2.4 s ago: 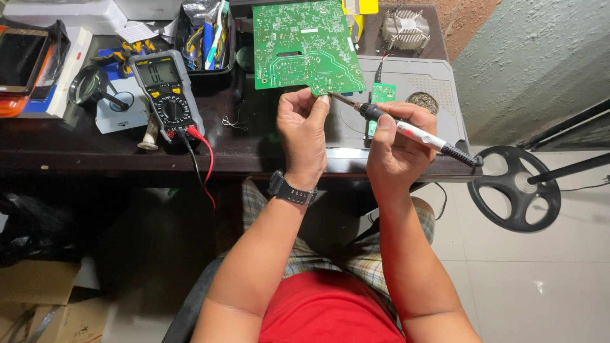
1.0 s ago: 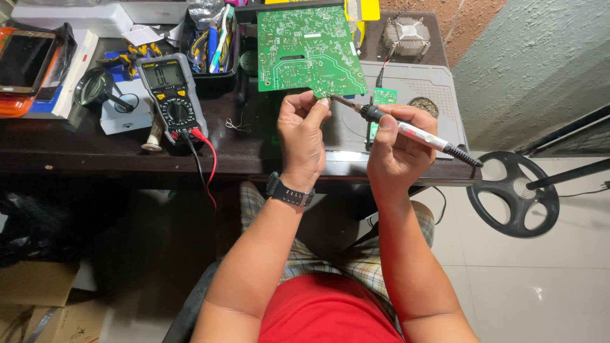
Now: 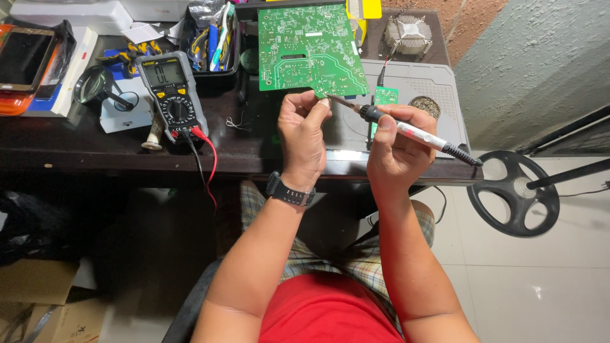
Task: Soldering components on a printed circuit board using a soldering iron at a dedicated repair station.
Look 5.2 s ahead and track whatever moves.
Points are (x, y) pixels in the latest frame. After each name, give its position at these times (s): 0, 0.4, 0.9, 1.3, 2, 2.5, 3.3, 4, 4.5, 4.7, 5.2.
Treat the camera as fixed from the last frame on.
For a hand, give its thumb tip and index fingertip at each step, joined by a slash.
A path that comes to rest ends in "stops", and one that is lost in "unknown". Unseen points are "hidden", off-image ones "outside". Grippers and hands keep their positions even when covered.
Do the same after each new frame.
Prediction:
large green circuit board: (309, 49) (309, 49) (310, 42) (310, 34) (306, 36) (309, 44) stops
soldering iron: (396, 125) (408, 126) (419, 126) (426, 119) (401, 120) (398, 131) (394, 137) (391, 136) stops
left hand: (327, 100)/(314, 95) (328, 100)/(313, 95) (328, 101)/(317, 81) (328, 86)/(314, 62) (326, 77)/(308, 71) (327, 90)/(311, 87) (328, 99)/(312, 95) stops
right hand: (387, 118)/(395, 115) (399, 116)/(406, 115) (412, 118)/(421, 114) (415, 118)/(426, 108) (391, 117)/(404, 109) (390, 123)/(400, 115) (384, 128)/(392, 123) (381, 128)/(390, 123) (380, 128)/(390, 122) (380, 128)/(389, 124) (377, 130)/(386, 124)

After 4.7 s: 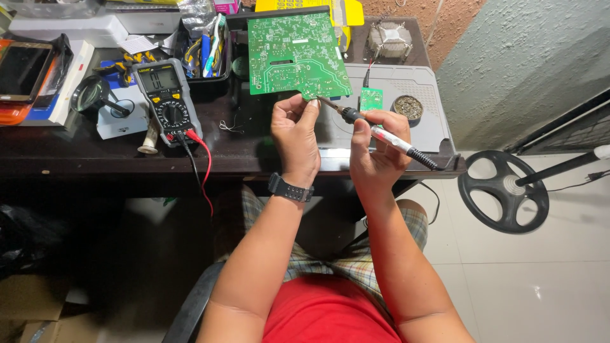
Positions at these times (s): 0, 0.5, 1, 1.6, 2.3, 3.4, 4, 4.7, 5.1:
large green circuit board: (295, 53) (295, 53) (296, 53) (296, 32) (292, 61) (295, 66) stops
soldering iron: (373, 129) (372, 131) (384, 133) (401, 123) (380, 117) (474, 119) (459, 111) (381, 109) (346, 120)
left hand: (315, 101)/(301, 98) (315, 101)/(302, 99) (316, 102)/(302, 96) (307, 96)/(302, 56) (303, 121)/(293, 103) (303, 136)/(302, 121) (302, 134)/(303, 137) (292, 119)/(292, 150) (260, 133)/(260, 126)
right hand: (363, 121)/(372, 117) (361, 123)/(368, 117) (373, 124)/(382, 119) (391, 118)/(401, 111) (366, 118)/(368, 108) (458, 108)/(462, 107) (440, 104)/(444, 105) (366, 103)/(372, 92) (330, 119)/(334, 107)

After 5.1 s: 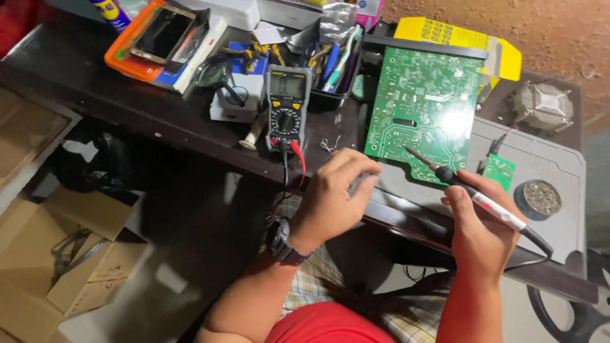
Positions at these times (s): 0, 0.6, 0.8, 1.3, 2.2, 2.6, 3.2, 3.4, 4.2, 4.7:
soldering iron: (473, 195) (473, 196) (470, 196) (468, 180) (458, 181) (458, 180) (457, 177) (454, 178) (455, 181) (457, 183)
left hand: (373, 177)/(377, 172) (364, 168)/(368, 168) (371, 163)/(374, 160) (321, 46)/(327, 58) (321, 38)/(321, 51) (326, 39)/(325, 43) (333, 40)/(329, 40) (334, 39)/(329, 37) (331, 39)/(318, 32) (330, 11)/(322, 5)
right hand: (453, 186)/(461, 174) (453, 186)/(460, 176) (451, 187)/(462, 175) (453, 169)/(463, 159) (439, 169)/(449, 158) (437, 169)/(447, 156) (436, 167)/(446, 154) (435, 167)/(444, 155) stops

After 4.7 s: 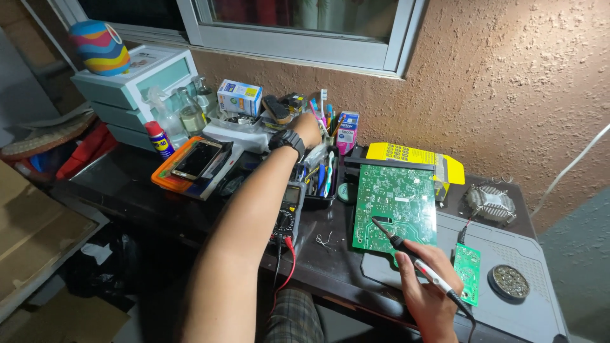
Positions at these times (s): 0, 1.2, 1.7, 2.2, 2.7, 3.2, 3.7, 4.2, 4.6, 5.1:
large green circuit board: (396, 208) (396, 208) (396, 208) (396, 208) (389, 197) (387, 199) (381, 203) (379, 199) (373, 193) (377, 191)
soldering iron: (418, 264) (473, 305) (477, 310) (478, 303) (461, 269) (449, 257) (437, 258) (441, 247) (430, 251) (446, 249)
metal tweezers: hidden (384, 262) (384, 260) (371, 252) (366, 239) (375, 254) (358, 248) (359, 246) (347, 234) (350, 220)
left hand: (315, 139)/(309, 136) (388, 271)/(382, 263) (391, 267)/(383, 261) (391, 245)/(392, 253) (386, 240)/(382, 233) (374, 260)/(378, 241) (363, 246)/(371, 237) (367, 248)/(370, 228) (354, 231)/(359, 221) (367, 218)/(368, 215)
right hand: (400, 254)/(405, 243) (456, 292)/(464, 284) (459, 295)/(465, 288) (456, 287)/(460, 277) (442, 260)/(444, 252) (426, 244)/(426, 243) (417, 251)/(418, 245) (416, 239)/(426, 232) (402, 242)/(414, 235) (416, 234)/(427, 231)

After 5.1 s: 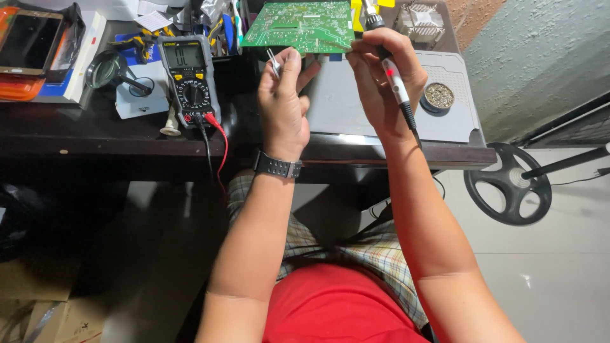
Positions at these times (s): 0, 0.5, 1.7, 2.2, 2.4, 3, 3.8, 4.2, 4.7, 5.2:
large green circuit board: (300, 25) (318, 47) (331, 46) (333, 47) (333, 47) (337, 63) stops
soldering iron: (386, 59) (397, 92) (403, 94) (406, 94) (405, 94) (396, 117) stops
metal tweezers: (275, 66) (302, 101) (318, 106) (332, 110) (329, 109) (331, 129) (332, 126) (336, 123) (326, 123) (328, 122)
left hand: (294, 55)/(295, 55) (325, 98)/(316, 80) (330, 111)/(326, 91) (337, 112)/(339, 106) (333, 111)/(333, 91) (331, 129)/(332, 118) (335, 126)/(330, 117) (331, 125)/(331, 119) (322, 121)/(332, 115) (326, 129)/(321, 113)
right hand: (352, 54)/(364, 42) (361, 93)/(380, 80) (372, 88)/(391, 76) (373, 89)/(394, 79) (372, 89)/(392, 80) (365, 111)/(382, 103) stops

